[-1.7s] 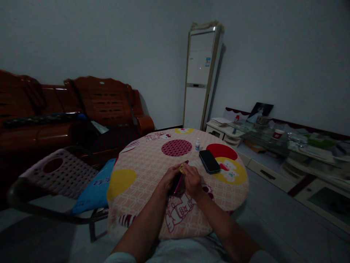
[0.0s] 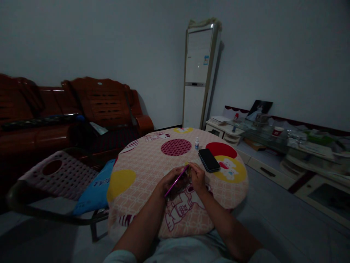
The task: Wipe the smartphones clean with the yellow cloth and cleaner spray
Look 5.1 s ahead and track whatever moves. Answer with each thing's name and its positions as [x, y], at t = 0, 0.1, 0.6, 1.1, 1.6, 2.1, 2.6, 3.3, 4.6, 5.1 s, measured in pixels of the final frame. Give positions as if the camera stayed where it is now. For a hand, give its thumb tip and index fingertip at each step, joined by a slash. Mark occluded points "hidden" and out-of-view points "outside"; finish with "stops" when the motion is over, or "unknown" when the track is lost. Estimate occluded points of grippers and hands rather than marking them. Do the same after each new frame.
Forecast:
purple-edged smartphone: [177, 183] [177, 183] [175, 180] [180, 185] [179, 180] [173, 173] [179, 181] [170, 169] [166, 166] [172, 170]
yellow cloth: [189, 170] [188, 171] [190, 171] [191, 171] [185, 173] [183, 178] [188, 171] [183, 177] [170, 188] [189, 176]
right hand: [193, 169]/[187, 163] [192, 169]/[186, 164] [190, 168]/[186, 167] [192, 169]/[187, 166] [187, 173]/[182, 169] [185, 177]/[180, 176] [189, 170]/[185, 166] [184, 172]/[181, 168] [171, 186]/[167, 185] [190, 171]/[187, 168]

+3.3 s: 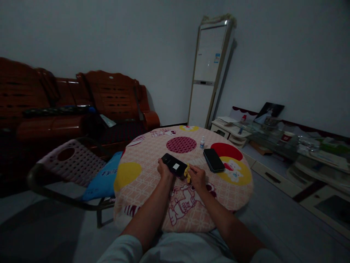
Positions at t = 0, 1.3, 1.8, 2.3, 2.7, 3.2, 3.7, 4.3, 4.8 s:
purple-edged smartphone: [174, 165] [171, 162] [176, 166] [183, 170] stops
yellow cloth: [187, 174] [174, 184] [193, 174] [187, 167] [188, 165] [189, 165] [188, 167] [191, 166] [190, 169]
left hand: [160, 159]/[166, 160] [159, 158]/[170, 152] unknown
right hand: [189, 169]/[186, 165] [175, 182]/[171, 181] [194, 169]/[192, 165] [191, 172]/[185, 167] [191, 171]/[185, 165] [191, 171]/[185, 165] [191, 172]/[185, 167] [193, 170]/[188, 167] [194, 169]/[188, 164]

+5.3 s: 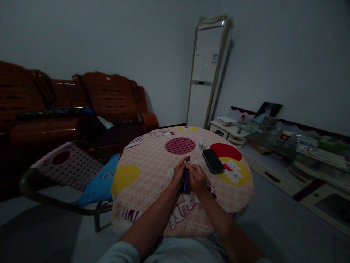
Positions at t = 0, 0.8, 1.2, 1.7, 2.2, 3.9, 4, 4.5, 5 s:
purple-edged smartphone: [186, 175] [188, 175] [188, 176] [188, 175] [186, 175] hidden [174, 163] [176, 165] [176, 165]
yellow cloth: [188, 164] [191, 164] [191, 165] [191, 165] [189, 167] [179, 173] [181, 171] stops
right hand: [192, 171]/[186, 164] [194, 170]/[189, 164] [194, 170]/[189, 165] [193, 170]/[189, 165] [192, 172]/[187, 168] [181, 180]/[176, 174] [183, 178]/[178, 174] [187, 177]/[182, 172] [186, 176]/[181, 172]

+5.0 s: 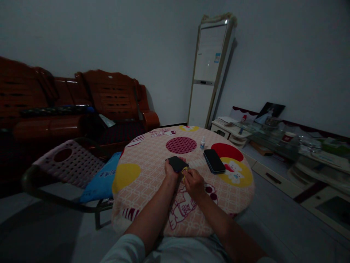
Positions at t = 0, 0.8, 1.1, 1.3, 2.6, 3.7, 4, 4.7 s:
yellow cloth: [184, 171] [184, 171] [185, 170] [184, 171] [186, 174] [179, 178] [183, 175] [191, 174]
right hand: [186, 176]/[182, 172] [186, 176]/[181, 172] [186, 176]/[182, 172] [185, 176]/[181, 173] [189, 174]/[184, 170] [183, 177]/[176, 173] [186, 174]/[180, 171] [193, 172]/[189, 169]

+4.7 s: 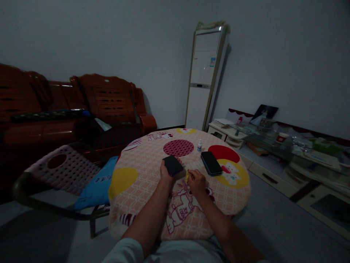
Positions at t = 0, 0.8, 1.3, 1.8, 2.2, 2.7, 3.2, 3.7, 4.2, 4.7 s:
purple-edged smartphone: [173, 165] [177, 164] [192, 164] [208, 158] [211, 161] [206, 163] [198, 163] [178, 163] [154, 157] [141, 163]
yellow cloth: [187, 177] [189, 185] stops
stack of dark smartphones: [211, 164] [211, 164] [211, 164] [211, 164] [211, 164] [206, 166] [198, 166] [179, 167] [156, 160] [151, 169]
left hand: [165, 159]/[174, 156] [169, 157]/[180, 156] [184, 159]/[193, 159] [186, 161]/[187, 160] [188, 162]/[189, 161] [191, 164]/[190, 164] [191, 163]/[192, 164] [177, 157]/[182, 159] [155, 152]/[153, 155] [144, 156]/[135, 153]
right hand: [191, 175]/[186, 172] [191, 172]/[191, 165] [190, 172]/[198, 159] [207, 162]/[214, 154] [209, 161]/[211, 160] [203, 162]/[206, 158] [197, 161]/[206, 154] [176, 157]/[178, 152] [195, 165]/[193, 163] [194, 165]/[192, 164]

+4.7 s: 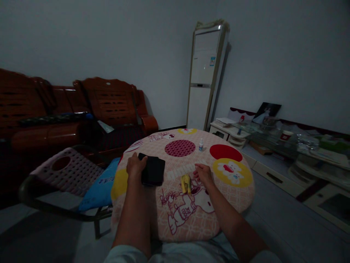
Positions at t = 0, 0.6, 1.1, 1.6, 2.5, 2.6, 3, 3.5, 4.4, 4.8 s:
purple-edged smartphone: [143, 164] [137, 171] stops
yellow cloth: [186, 183] [184, 179] [196, 171] [199, 171] [182, 173] [182, 171] [191, 162] [184, 168] [194, 163] [184, 171]
black smartphone: hidden [172, 168] [179, 170] [181, 169] [185, 168] [186, 168] [190, 174] [190, 171] [188, 171] [185, 168]
left hand: [146, 157]/[137, 154] [177, 170]/[170, 159] [184, 173]/[175, 159] unknown
right hand: [196, 166]/[194, 164] [183, 184]/[180, 176] [195, 169]/[194, 165] [199, 166]/[197, 165] [185, 177]/[180, 175] [187, 175]/[181, 172] [194, 167]/[188, 163] [189, 173]/[182, 168] [197, 168]/[191, 163] [188, 175]/[182, 171]

